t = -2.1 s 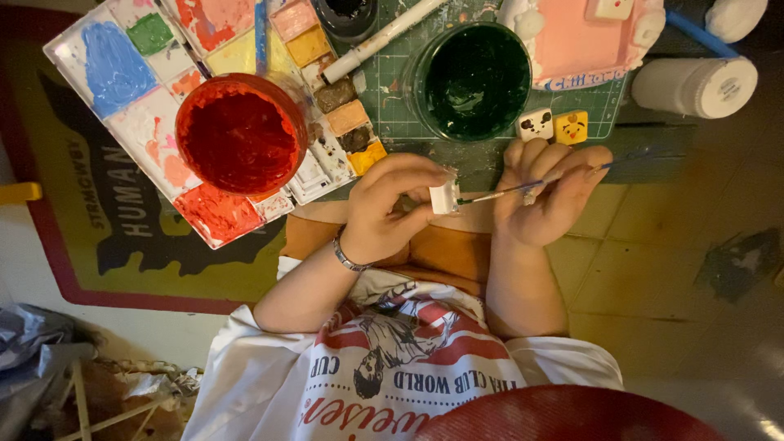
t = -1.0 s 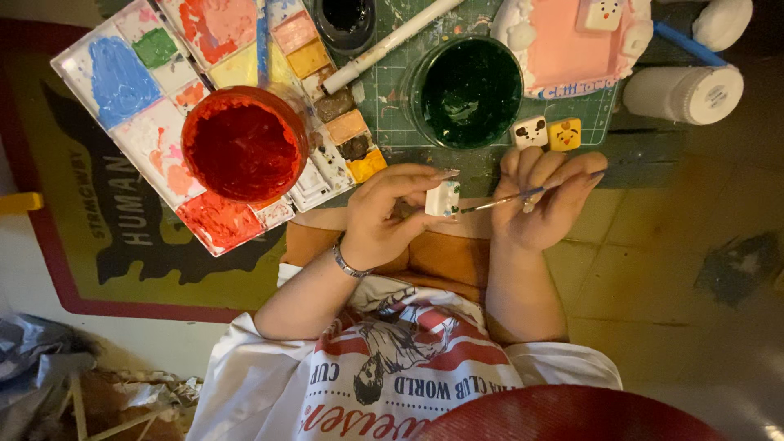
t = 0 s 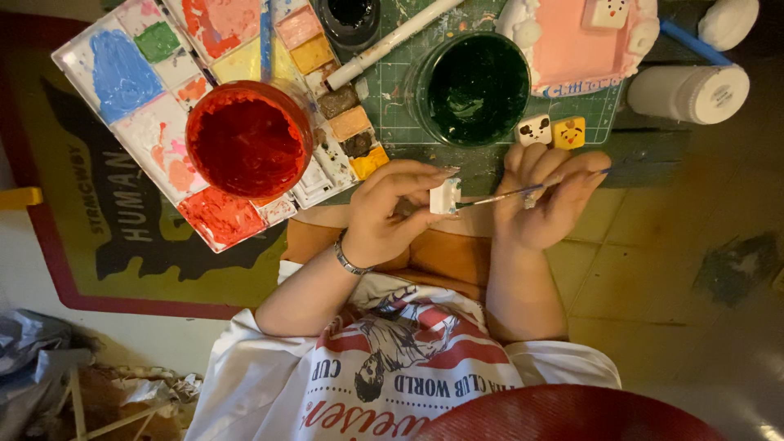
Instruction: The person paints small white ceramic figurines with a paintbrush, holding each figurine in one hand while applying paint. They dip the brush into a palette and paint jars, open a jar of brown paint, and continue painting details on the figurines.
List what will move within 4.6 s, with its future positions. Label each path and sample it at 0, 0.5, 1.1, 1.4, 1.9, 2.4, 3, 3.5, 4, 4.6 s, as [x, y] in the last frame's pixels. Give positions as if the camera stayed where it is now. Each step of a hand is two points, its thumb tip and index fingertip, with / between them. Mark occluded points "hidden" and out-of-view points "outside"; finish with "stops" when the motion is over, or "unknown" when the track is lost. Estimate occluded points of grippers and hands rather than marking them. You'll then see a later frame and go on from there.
small white square figurine with green details: [445, 197] [449, 197] [454, 210] stops
thin blue-handled paintbrush: [551, 184] [564, 182] [570, 178] [567, 178] [555, 190] stops
left hand: [443, 209]/[435, 179] [450, 217]/[445, 179] [451, 199]/[442, 199] [454, 197]/[442, 232] [450, 191]/[438, 229] [453, 191]/[441, 229] [455, 192]/[439, 229] [453, 191]/[438, 228] [455, 196]/[439, 228] [458, 198]/[438, 226]
right hand: [587, 176]/[564, 181] [609, 170]/[571, 181] [601, 174]/[568, 180] [598, 176]/[572, 176] [586, 188]/[560, 187] [579, 186]/[556, 187] [574, 187]/[555, 184] [569, 186]/[551, 184] [573, 187]/[550, 189] [576, 187]/[555, 186]

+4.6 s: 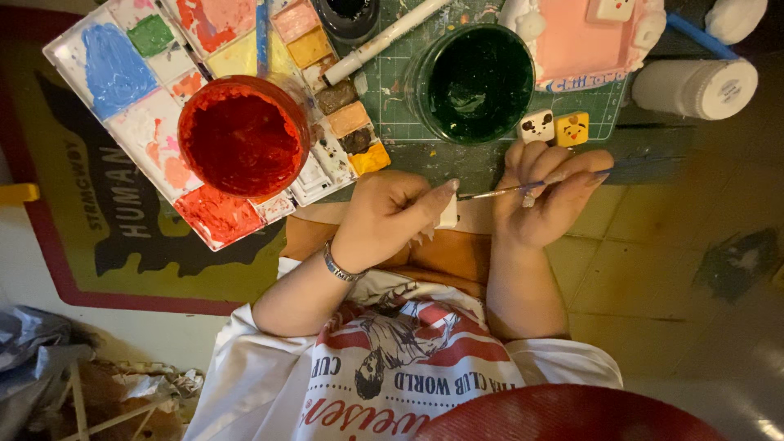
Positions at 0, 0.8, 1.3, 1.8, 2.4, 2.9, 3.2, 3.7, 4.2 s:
small white square figurine with green details: [448, 211] [443, 209] [443, 208] [445, 206] [429, 202] [433, 208] [434, 232] [448, 298] [433, 411]
thin blue-handled paintbrush: [564, 179] [551, 178] [547, 178] [540, 179] [534, 178] [546, 179] [589, 228] [648, 343] [558, 435]
left hand: [449, 193]/[426, 227] [443, 187]/[423, 225] [442, 188]/[424, 225] [445, 190]/[428, 222] [418, 192]/[430, 195] [411, 210]/[442, 198] [417, 248]/[441, 202] [441, 314]/[422, 270] [435, 410]/[425, 422]
right hand: [593, 177]/[566, 177] [578, 175]/[554, 175] [569, 177]/[548, 177] [562, 177]/[539, 180] [566, 170]/[534, 178] [583, 170]/[548, 182] [639, 217]/[604, 225] [693, 361]/[656, 343] [546, 408]/[535, 397]

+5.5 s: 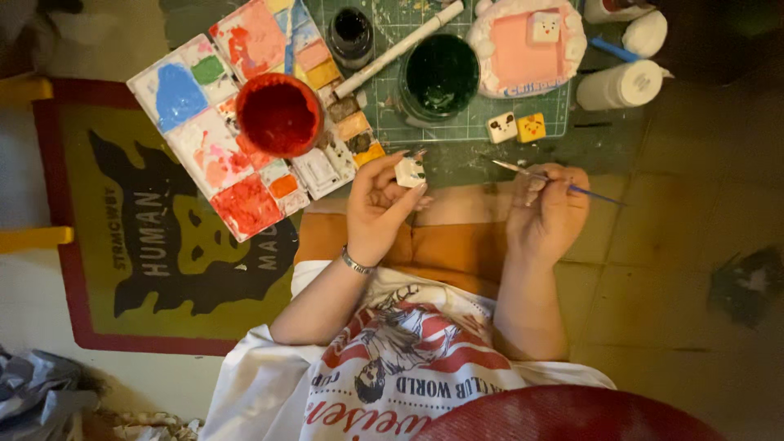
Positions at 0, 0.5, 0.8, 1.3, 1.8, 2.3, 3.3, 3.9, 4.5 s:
small white square figurine with green details: [410, 173] [409, 150] [417, 161] [424, 160] [428, 165] stops
thin blue-handled paintbrush: [559, 183] [530, 141] [523, 143] [513, 148] stops
left hand: [417, 193]/[399, 157] [411, 171]/[397, 137] [416, 174]/[405, 149] [418, 172]/[414, 158] [420, 177]/[416, 170] [422, 174]/[418, 166] [421, 173]/[420, 167] [422, 173]/[424, 163] [422, 175]/[423, 162]
right hand: [560, 184]/[556, 180] [538, 137]/[526, 141] [534, 137]/[521, 140] [516, 147]/[507, 150] stops

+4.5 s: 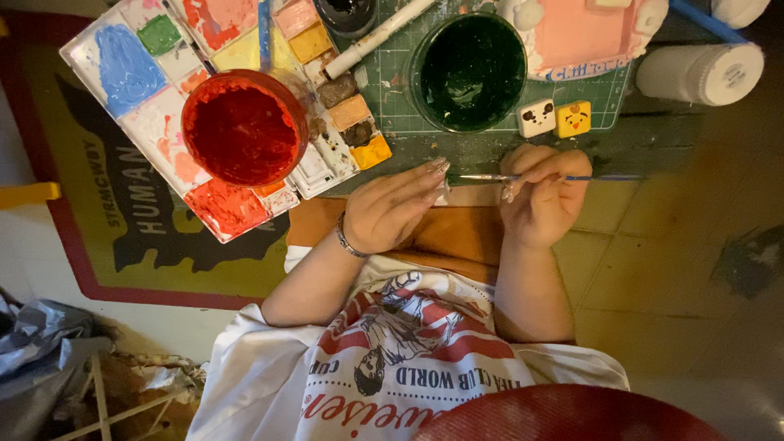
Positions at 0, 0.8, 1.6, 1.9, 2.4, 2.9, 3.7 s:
small white square figurine with green details: [441, 192] [439, 189] [438, 245] [495, 191] [481, 150] [462, 136] [456, 128]
thin blue-handled paintbrush: [546, 178] [556, 179] [525, 371] [584, 338] [534, 286] [501, 278] outside
left hand: [430, 198]/[431, 191] [426, 201]/[423, 197] [454, 336]/[424, 347] [448, 299]/[434, 298] [432, 268]/[428, 240] [417, 272]/[416, 245] [432, 282]/[426, 262]
right hand: [551, 183]/[539, 176] [573, 187]/[555, 178] [438, 356]/[503, 383] [506, 308]/[559, 340] [484, 277]/[508, 285] [458, 280]/[473, 273] outside

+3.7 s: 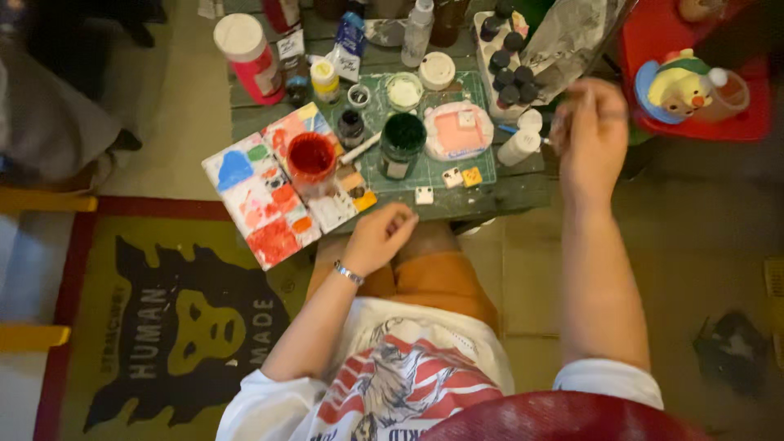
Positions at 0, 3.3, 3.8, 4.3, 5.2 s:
thin blue-handled paintbrush: [594, 116] hidden hidden hidden outside
left hand: [412, 223]/[408, 217] [392, 182]/[392, 181] [392, 182]/[391, 181] [392, 175]/[391, 179] [392, 173]/[390, 175]

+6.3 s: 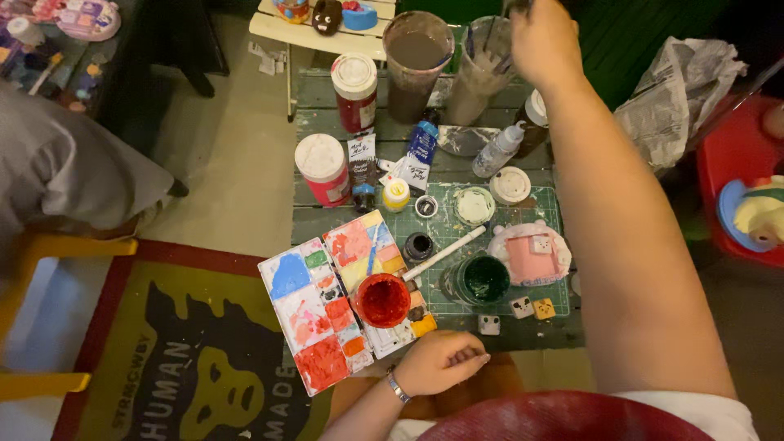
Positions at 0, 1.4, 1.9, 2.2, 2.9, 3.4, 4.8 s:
thin blue-handled paintbrush: [507, 58] [535, 46] [540, 8] [553, 16] [525, 31] hidden hidden
left hand: [482, 362]/[478, 357] [531, 437]/[524, 416] [489, 71]/[516, 30] [474, 76]/[505, 27] [470, 85]/[508, 24] [458, 97]/[495, 20] [463, 106]/[497, 23]
right hand: [510, 12]/[515, 8] [547, 13]/[555, 18] outside/[549, 18] outside/[555, 13] [515, 24]/[533, 30] [513, 3]/[525, 21] [514, 15]/[528, 31]

